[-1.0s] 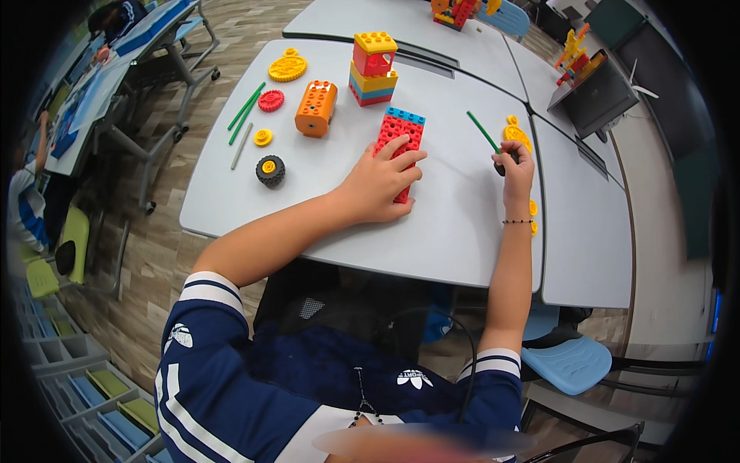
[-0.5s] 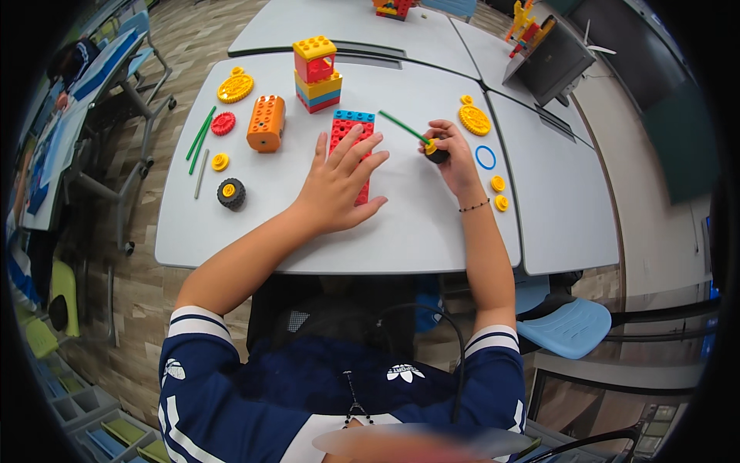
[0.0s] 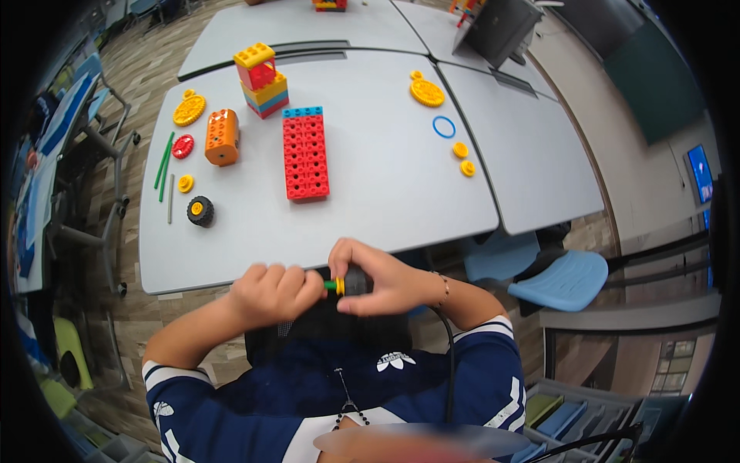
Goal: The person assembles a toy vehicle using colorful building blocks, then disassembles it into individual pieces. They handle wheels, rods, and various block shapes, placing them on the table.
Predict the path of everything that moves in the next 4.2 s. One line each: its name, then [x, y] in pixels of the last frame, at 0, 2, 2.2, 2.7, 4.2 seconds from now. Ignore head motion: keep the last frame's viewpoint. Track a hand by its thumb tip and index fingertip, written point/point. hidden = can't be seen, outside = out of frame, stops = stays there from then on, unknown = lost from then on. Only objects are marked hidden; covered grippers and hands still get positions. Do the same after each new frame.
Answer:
black wheel with yellow hub: [354, 284] [486, 201] stops
green axle rod: [327, 285] [158, 214] [157, 227] stops
long red brick: [295, 157] [292, 165] [295, 154] [314, 190] [313, 199]
long red plate: [316, 156] [310, 141] [309, 142] [311, 145] [328, 156]
narrow blue brick: [303, 112] [305, 115] [301, 109] [296, 95] [326, 99]
short red brick: hidden hidden hidden [283, 136] [238, 151]
short red brick: hidden hidden hidden [275, 113] [233, 128]
left hand: [321, 279]/[297, 280] [162, 207]/[152, 199] [190, 204]/[180, 191] [308, 152]/[261, 97] [193, 124]/[253, 114]
right hand: [341, 306]/[338, 271] [298, 171]/[318, 122] [292, 156]/[314, 109] [323, 146]/[300, 106] [325, 108]/[302, 126]

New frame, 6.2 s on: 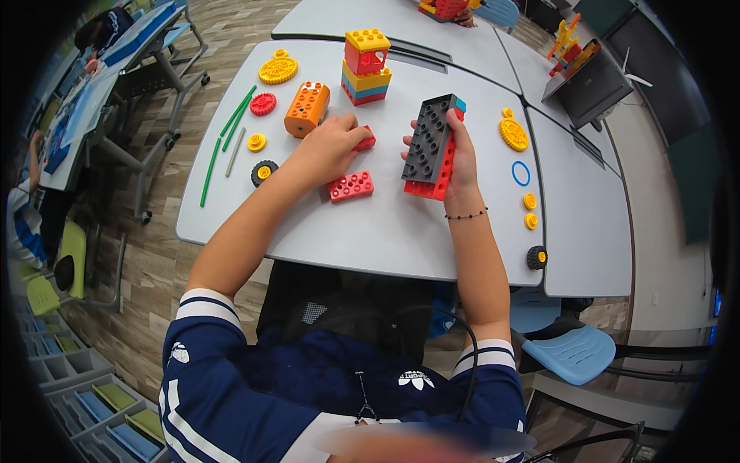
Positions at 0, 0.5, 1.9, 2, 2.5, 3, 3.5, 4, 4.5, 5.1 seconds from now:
dark gray base plate: [429, 139] [429, 140] [424, 140] [425, 140] [382, 160] [334, 164] [336, 170] [332, 168] [328, 172] [328, 159]
long red brick: [414, 189] [414, 188] [415, 192] [417, 191] [394, 172] [366, 149] [366, 152] [365, 150] [363, 151] [360, 144]
long red plate: [446, 164] [447, 164] [442, 161] [439, 160] [399, 178] [349, 158] [349, 160] [347, 158] [345, 161] [343, 153]
narrow blue brick: [460, 105] [460, 105] [453, 103] [452, 102] [398, 118] [339, 108] [338, 112] [333, 110] [330, 112] [319, 99]
short red brick: [350, 186] [350, 186] [363, 192] [357, 199] [338, 208] stops
short red brick: [362, 140] [360, 156] hidden hidden [334, 184] stops
left hand: [354, 153]/[367, 135] [349, 141]/[358, 137] [374, 210]/[368, 196] [365, 218]/[363, 203] [390, 153]/[384, 116] [310, 98]/[355, 110] [309, 107]/[347, 106] [299, 108]/[339, 100] [296, 116]/[339, 100] [287, 94]/[326, 90]
right hand: [451, 110]/[428, 115] [452, 110]/[428, 114] [450, 110]/[426, 111] [449, 110]/[432, 107] [385, 144]/[414, 103] [346, 185]/[379, 136] [345, 188]/[370, 145] [343, 189]/[367, 145] [339, 192]/[368, 140] [346, 202]/[368, 125]

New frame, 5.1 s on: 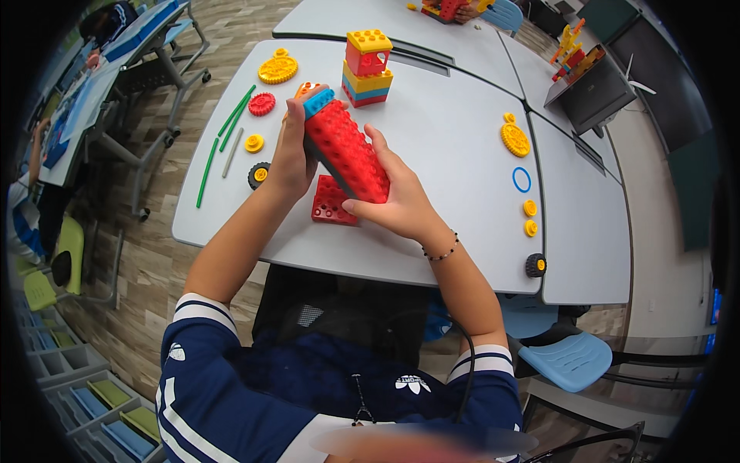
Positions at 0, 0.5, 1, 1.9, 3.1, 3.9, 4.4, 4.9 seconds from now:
dark gray base plate: [326, 162] [361, 128] [357, 157] [337, 130] [343, 138] [314, 131] [308, 123] [313, 124]
long red brick: [358, 148] [400, 134] [379, 150] [427, 119] [405, 157] [405, 157] [405, 157] [399, 166]
long red plate: [341, 156] [386, 193] [376, 177] [359, 149] [373, 158] [435, 123] [426, 149] [415, 155]
narrow blue brick: [318, 101] [367, 69] [355, 72] [334, 78] [329, 84] [323, 87] [332, 95] [344, 103]
left hand: [285, 96]/[326, 91] [344, 125]/[319, 72] [368, 208]/[371, 95] [357, 192]/[335, 75] [376, 192]/[346, 99] [330, 171]/[302, 70] [302, 144]/[308, 75] [300, 142]/[319, 78]
right hand: [344, 207]/[368, 128] [412, 161]/[362, 153] [373, 212]/[353, 179] [424, 163]/[412, 143] [365, 202]/[366, 144] [449, 156]/[447, 114] [449, 187]/[424, 142] [398, 163]/[413, 147]

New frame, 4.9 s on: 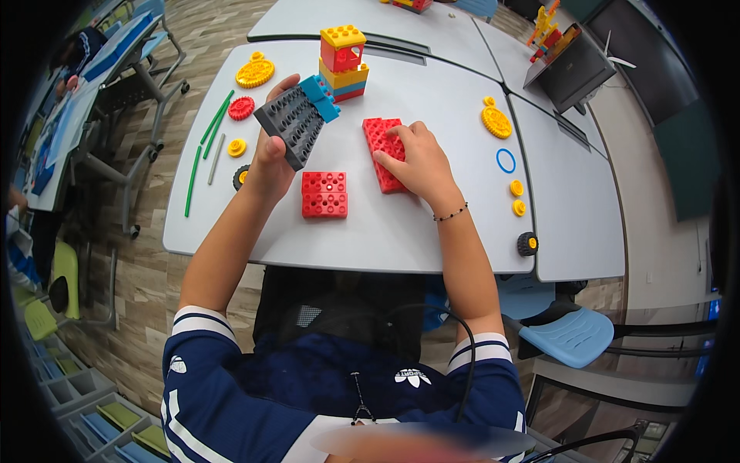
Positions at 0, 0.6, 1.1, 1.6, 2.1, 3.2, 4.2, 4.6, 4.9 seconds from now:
dark gray base plate: [291, 123] [333, 155] [297, 128] [285, 116] [336, 160] [421, 161] [408, 179] stops
long red brick: [380, 156] [363, 189] stops
long red plate: [397, 145] [381, 193] stops
narrow blue brick: [320, 98] [374, 144] [409, 115] [364, 126] [367, 130] [367, 130] [374, 148] [357, 142] [357, 142]
red cab with yellow roof: [342, 49] [342, 49] [342, 49] [342, 49] [342, 49] [342, 49] [342, 49] [339, 48] [355, 40]
left hand: [279, 140]/[295, 77] [295, 164]/[360, 114] [258, 130]/[328, 85] [250, 118]/[314, 80] [353, 222]/[334, 98] unknown
right hand: [381, 154]/[394, 138] [371, 139]/[380, 135] [402, 110]/[408, 110] [367, 134]/[369, 121] [388, 96]/[363, 116] [419, 137]/[421, 128] [404, 150]/[413, 141] [331, 64]/[373, 42] [349, 49]/[374, 40]

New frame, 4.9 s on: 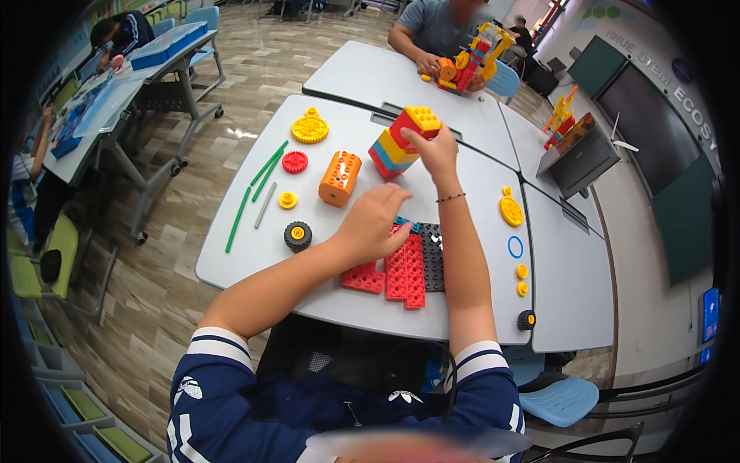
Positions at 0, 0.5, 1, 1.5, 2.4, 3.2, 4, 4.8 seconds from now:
red cab with yellow roof: [415, 128] [416, 134] [428, 145] [434, 168] [423, 154] [453, 139] [466, 164] [478, 168]
yellow, blue and red block stack: [392, 155] [383, 171] [391, 182] [414, 221] [404, 215] [411, 222] [406, 202] [386, 175]
thin yellow plate: hidden hidden hidden hidden hidden [425, 206] [415, 185] [397, 157]
left hand: [408, 225]/[409, 193] [395, 189]/[364, 130] [400, 199]/[377, 144] [404, 236]/[406, 168] [390, 208]/[399, 175] [408, 216]/[407, 183] [406, 205]/[391, 168] [394, 194]/[377, 143]
right hand: [402, 131]/[422, 124] [403, 147]/[420, 121] [413, 163]/[445, 120] [491, 162]/[492, 108] [445, 154]/[464, 110] [457, 124]/[438, 120] [454, 162]/[482, 151] [373, 160]/[394, 166]

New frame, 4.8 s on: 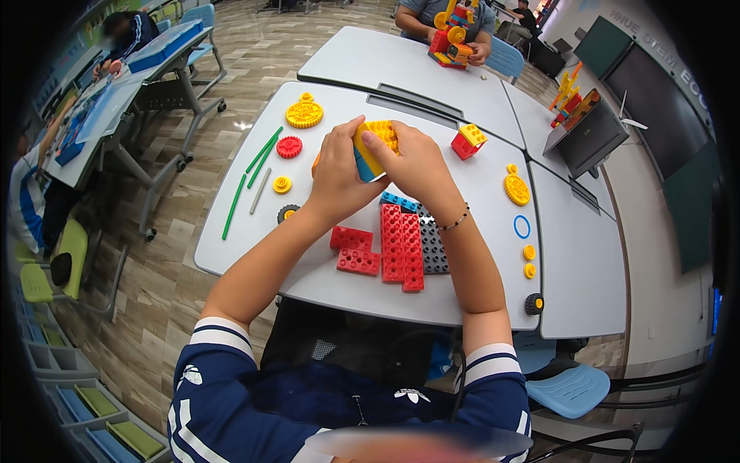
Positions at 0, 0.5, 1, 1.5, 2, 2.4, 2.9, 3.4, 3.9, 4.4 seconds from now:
yellow, blue and red block stack: [372, 152] [369, 152] [368, 150] [369, 150] [366, 144] [361, 138] [353, 129] [370, 148] [363, 142] [339, 126]
thin yellow plate: [387, 134] hidden hidden hidden [402, 119] [420, 124] hidden hidden hidden [385, 128]
yellow brick: hidden hidden hidden hidden [387, 145] [380, 138] [373, 126] [388, 142] [423, 136] [406, 153]
left hand: [388, 173]/[365, 121] [386, 171]/[367, 122] [384, 172]/[369, 121] [382, 171]/[370, 120] [379, 163]/[356, 111] [379, 159]/[345, 109] [375, 148]/[330, 104] [384, 166]/[361, 117] [379, 167]/[356, 114] [353, 122]/[317, 101]
right hand: [362, 138]/[387, 145] [368, 134]/[379, 152] [369, 132]/[378, 153] [371, 131]/[381, 146] [422, 104]/[405, 123] [412, 130]/[427, 135] [377, 142]/[392, 134] [371, 157]/[397, 153] [415, 127]/[403, 143] [391, 155]/[419, 138]

